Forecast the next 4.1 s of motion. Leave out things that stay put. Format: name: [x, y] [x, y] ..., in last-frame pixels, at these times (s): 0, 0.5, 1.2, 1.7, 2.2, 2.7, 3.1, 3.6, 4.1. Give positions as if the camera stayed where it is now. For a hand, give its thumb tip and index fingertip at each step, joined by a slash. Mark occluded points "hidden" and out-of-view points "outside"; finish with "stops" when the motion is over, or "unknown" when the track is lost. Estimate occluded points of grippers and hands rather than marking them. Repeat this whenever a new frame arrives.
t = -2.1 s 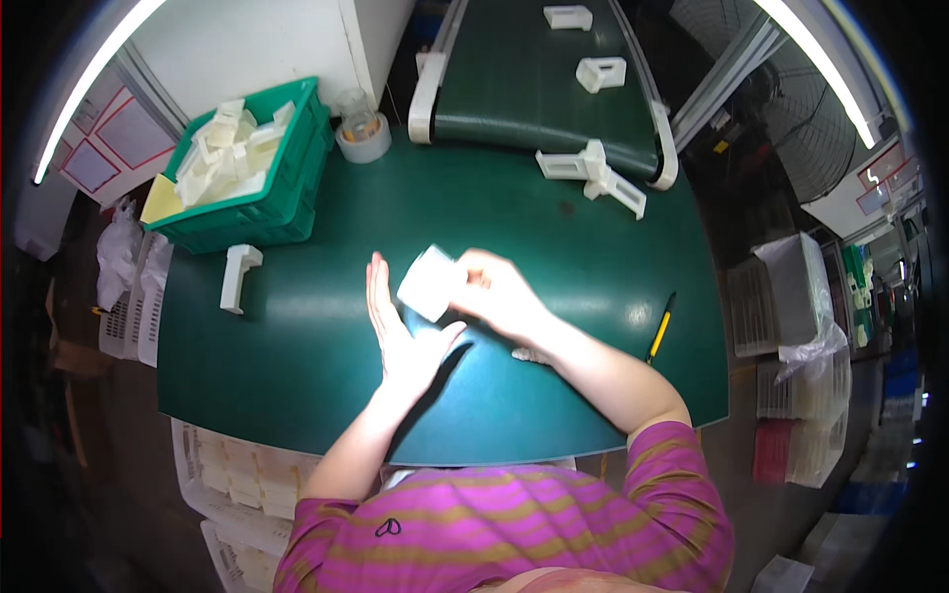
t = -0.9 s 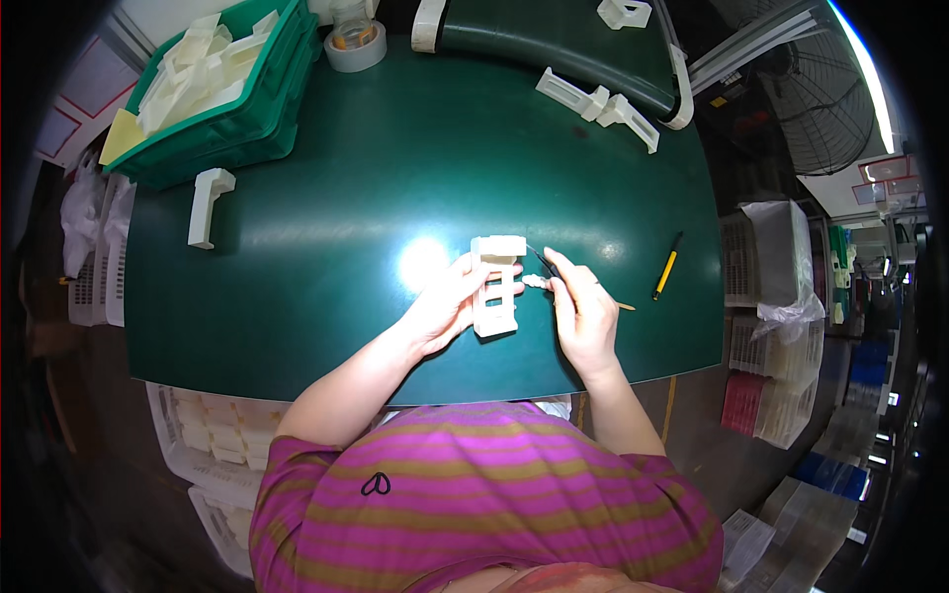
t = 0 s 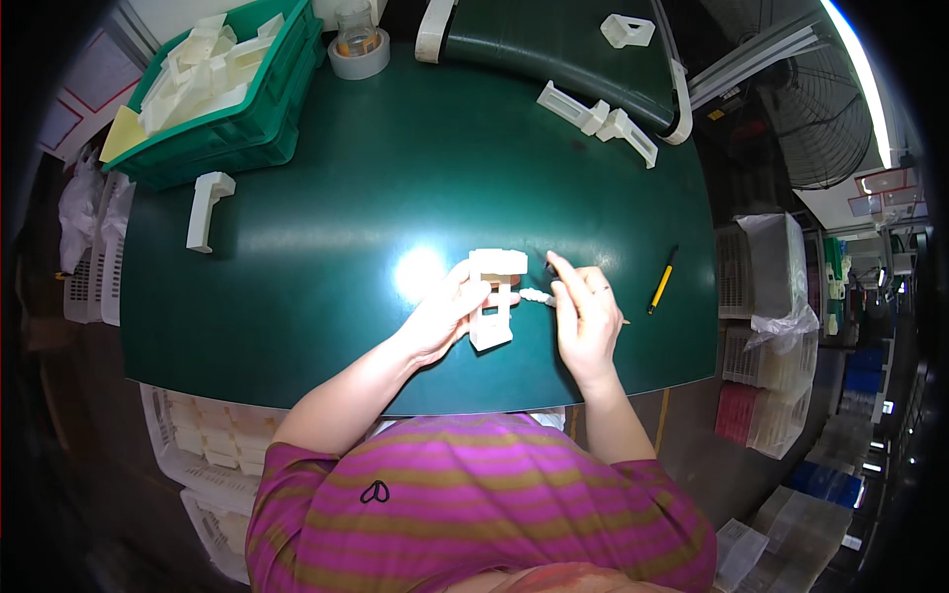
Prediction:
white plastic bracket: [494, 298] [495, 295] [479, 292] [479, 285] [478, 259] [476, 249] [469, 267] [460, 263] [414, 264]
black craft knife: [552, 268] [560, 259] [543, 273] [571, 285] [558, 296] [585, 295] [599, 256] [570, 272] [524, 307]
wooden stick with white cloth tip: [549, 301] [549, 301] [549, 301] [549, 301] [537, 273] [533, 282] [571, 247] [538, 279] [493, 369]
left hand: [487, 281]/[505, 261] [487, 280]/[510, 260] [475, 275]/[500, 264] [466, 267]/[496, 250] [487, 284]/[478, 229] [481, 282]/[467, 217] [446, 245]/[481, 229] [440, 246]/[473, 230] [403, 229]/[445, 198]
right hand: [557, 286]/[554, 259] [565, 276]/[564, 250] [555, 286]/[552, 261] [561, 302]/[575, 287] [547, 281]/[549, 273] [536, 284]/[528, 296] [571, 246]/[567, 254] [554, 273]/[561, 251] [508, 324]/[520, 304]

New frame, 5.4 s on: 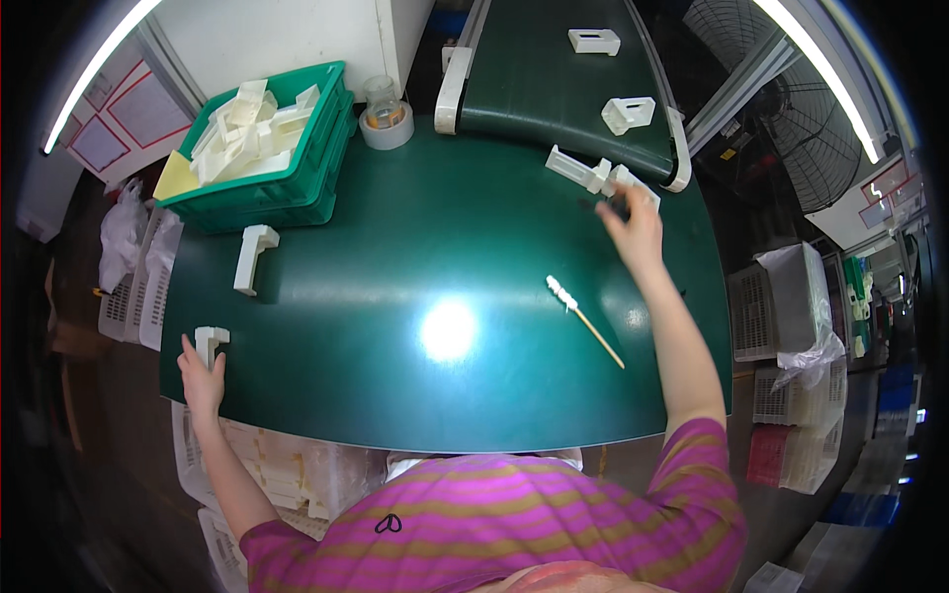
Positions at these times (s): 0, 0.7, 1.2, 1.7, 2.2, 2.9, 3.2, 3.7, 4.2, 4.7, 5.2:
white plastic bracket: [629, 114] [474, 338] [455, 348] [487, 360] [495, 368] [490, 370] [488, 351] [480, 343] [484, 343] [437, 303] [298, 301]
black craft knife: [614, 209] [551, 342] [566, 428] [620, 324] [518, 340] [585, 324] stops
wooden stick with white cloth tip: [583, 317] [583, 317] [542, 443] [621, 303] [593, 321] [553, 354] [586, 356] [555, 345] [546, 396] [574, 366] [550, 377]
left hand: [212, 360]/[188, 332] [490, 367]/[481, 321] [463, 336]/[471, 319] [479, 344]/[499, 331] [491, 346]/[512, 341] [487, 349]/[508, 344] [496, 352]/[499, 333] [498, 361]/[511, 344] [508, 362]/[510, 342] [440, 325]/[429, 287] [315, 333]/[317, 313]
right hand: [600, 209]/[614, 187] [519, 377]/[521, 351] [541, 444]/[552, 431] [612, 325]/[630, 302] [551, 364]/[533, 342] [555, 368]/[562, 350] [595, 353]/[592, 338] [546, 363]/[550, 347] [568, 384]/[545, 396] [599, 345]/[580, 366] [563, 356]/[552, 376]

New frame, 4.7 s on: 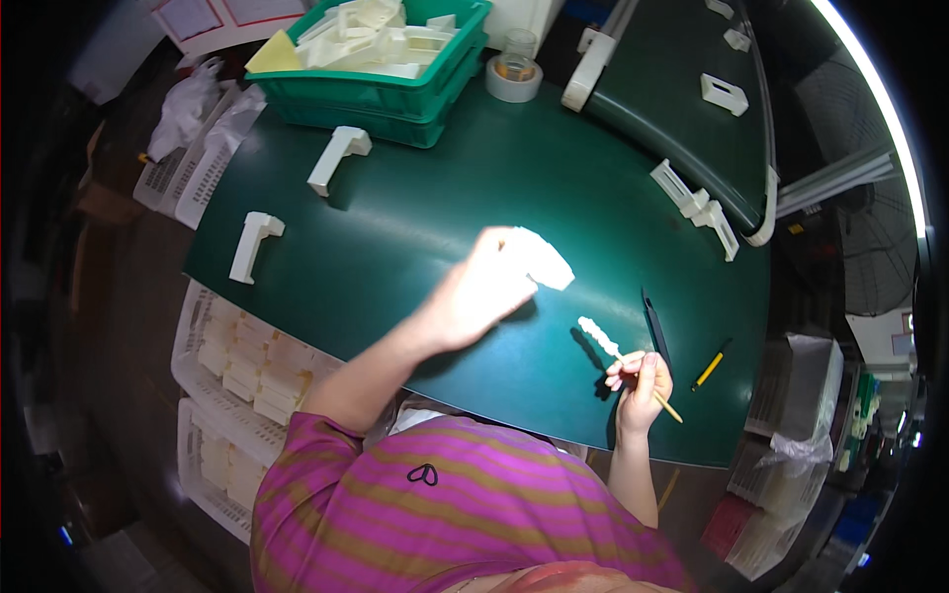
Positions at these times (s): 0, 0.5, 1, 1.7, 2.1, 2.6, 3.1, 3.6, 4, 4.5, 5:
white plastic bracket: [540, 261] [381, 213] [345, 179] stops
white plastic bracket: [678, 188] [678, 188] [678, 188] [570, 302] [568, 302] [568, 307] [568, 311] [569, 301] [580, 296] [571, 305] [566, 298]
black craft knife: [655, 329] [655, 329] [655, 329] [655, 329] [644, 321] [609, 312] [616, 306] [652, 296] stops
wooden stick with white cloth tip: [629, 366] [602, 370] [692, 261] [636, 327] [674, 335] [644, 334] [647, 332] [680, 296] [648, 337] [640, 348] [652, 341]
left hand: [522, 285]/[521, 244] [379, 254]/[389, 233] [441, 254]/[456, 224] [559, 279]/[583, 284] [557, 272]/[581, 275] [564, 279]/[580, 275] [569, 288]/[580, 274] [573, 293]/[582, 274] [576, 321]/[588, 269] [576, 304]/[586, 272] [566, 301]/[583, 274]
right hand: [653, 355]/[628, 369] [615, 354]/[599, 370] [667, 259]/[664, 251] [579, 358]/[593, 327] [645, 335]/[657, 329] [610, 336]/[616, 314] [618, 332]/[624, 309] [653, 308]/[662, 291] [664, 315]/[640, 347] [667, 364]/[627, 372] [683, 324]/[653, 362]

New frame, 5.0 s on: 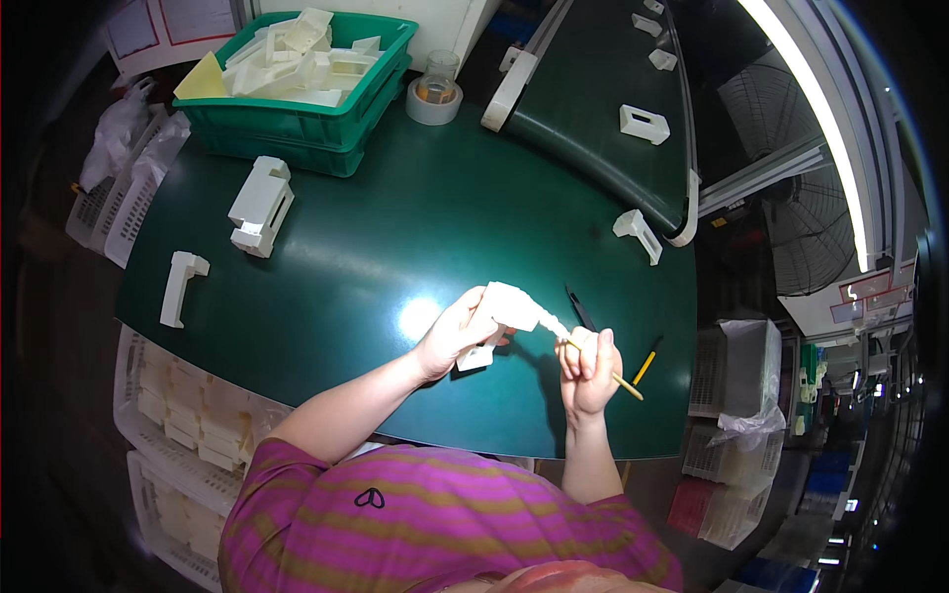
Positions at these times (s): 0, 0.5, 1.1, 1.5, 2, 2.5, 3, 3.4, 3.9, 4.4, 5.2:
wooden stick with white cloth tip: [586, 353] [584, 349] [563, 338] [547, 342] [540, 343] [536, 339] [533, 339] [531, 337] [531, 338] [529, 337] [539, 337]
left hand: [495, 323]/[510, 293] [496, 322]/[502, 282] [481, 287]/[502, 282] [473, 281]/[497, 277] [477, 288]/[495, 284] [473, 286]/[493, 284] [477, 291]/[493, 286] [485, 301]/[494, 290] stops
right hand: [615, 332]/[589, 371] [592, 320]/[572, 352] [583, 326]/[557, 348] [553, 327]/[534, 350] [537, 329]/[525, 350] [528, 330]/[523, 346] [524, 332]/[521, 347] [520, 332]/[518, 345] [518, 334]/[517, 344] [517, 333]/[516, 344] [528, 331]/[523, 340]

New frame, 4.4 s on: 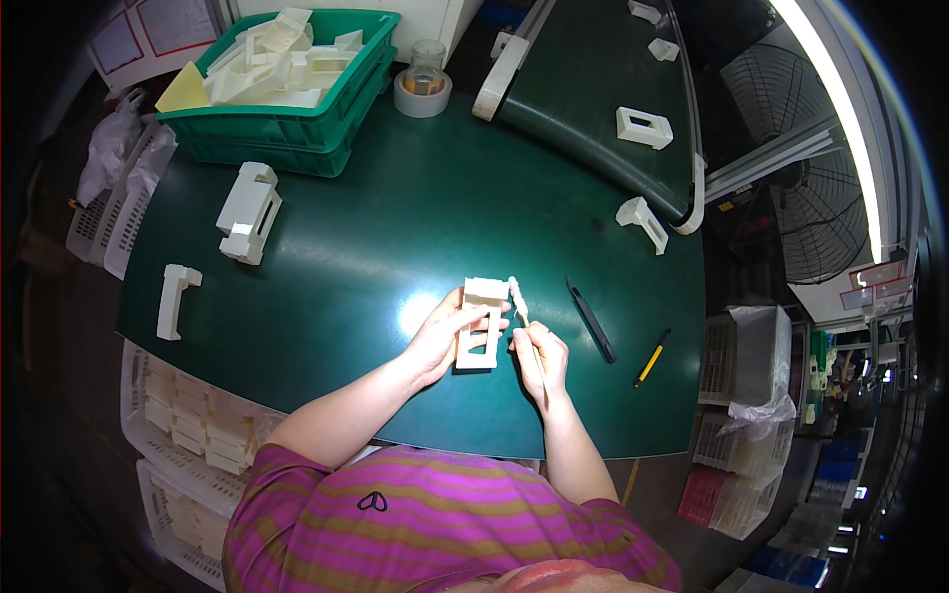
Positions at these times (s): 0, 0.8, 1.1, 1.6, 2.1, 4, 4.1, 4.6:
white plastic bracket: [480, 323] [483, 322] [484, 324] [487, 322] [495, 327] [488, 335] [488, 334] [494, 345]
black craft knife: [592, 322] [592, 322] [592, 322] [592, 322] [592, 322] [548, 337] [549, 338] [577, 340]
wooden stick with white cloth tip: [529, 335] [539, 335] [546, 331] [554, 344] [531, 357] [588, 354] [589, 354] [605, 359]
left hand: [480, 303]/[490, 288] [480, 302]/[492, 289] [482, 302]/[493, 289] [487, 305]/[494, 292] [495, 323]/[499, 293] [491, 309]/[513, 308] [491, 308]/[513, 308] [493, 323]/[518, 320]
right hand: [517, 331]/[516, 342] [527, 329]/[523, 338] [537, 327]/[526, 338] [550, 351]/[531, 356] [526, 357]/[521, 377] [561, 355]/[570, 341] [561, 356]/[570, 341] [581, 353]/[590, 341]

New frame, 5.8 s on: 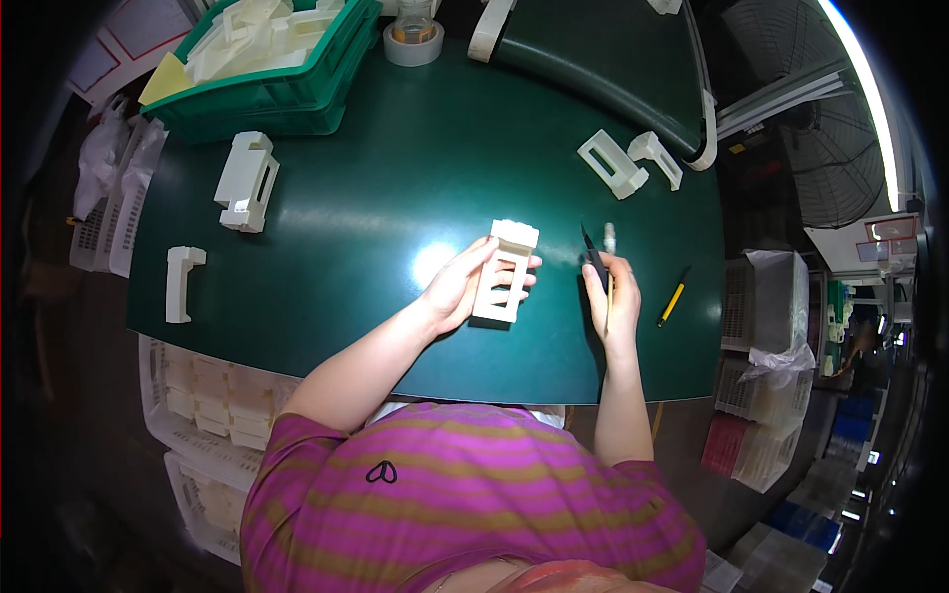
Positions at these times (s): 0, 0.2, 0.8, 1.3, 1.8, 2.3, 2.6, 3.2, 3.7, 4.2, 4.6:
white plastic bracket: [179, 283] [179, 283] [179, 283] [179, 283] [179, 283] [179, 283] [179, 283] [171, 283] [201, 299] [230, 552] [216, 499]
white plastic bracket: [504, 271] [502, 271] [509, 262] [513, 271] [527, 271] [384, 253] [304, 266] [193, 288] [219, 289] [234, 540] [221, 486]
wooden stick with white cloth tip: [609, 277] [616, 282] [599, 296] [612, 287] [610, 297] [593, 292] [574, 287] [570, 265] [542, 262] [539, 244] [538, 254]
left hand: [496, 238]/[525, 246] [485, 231]/[527, 243] [512, 270]/[508, 227] [513, 280]/[527, 236] [536, 289]/[541, 243] [383, 284]/[381, 229] [308, 315]/[318, 285] [204, 310]/[182, 280] [200, 301]/[180, 277] [226, 546]/[221, 546] [216, 494]/[212, 499]
right hand: [588, 268]/[591, 260] [602, 270]/[609, 258] [619, 278]/[591, 309] [629, 269]/[605, 305] [634, 272]/[628, 317] [595, 264]/[582, 299] [574, 262]/[562, 295] [568, 250]/[552, 261] [536, 259]/[527, 270] [544, 234]/[533, 246] [542, 245]/[535, 253]

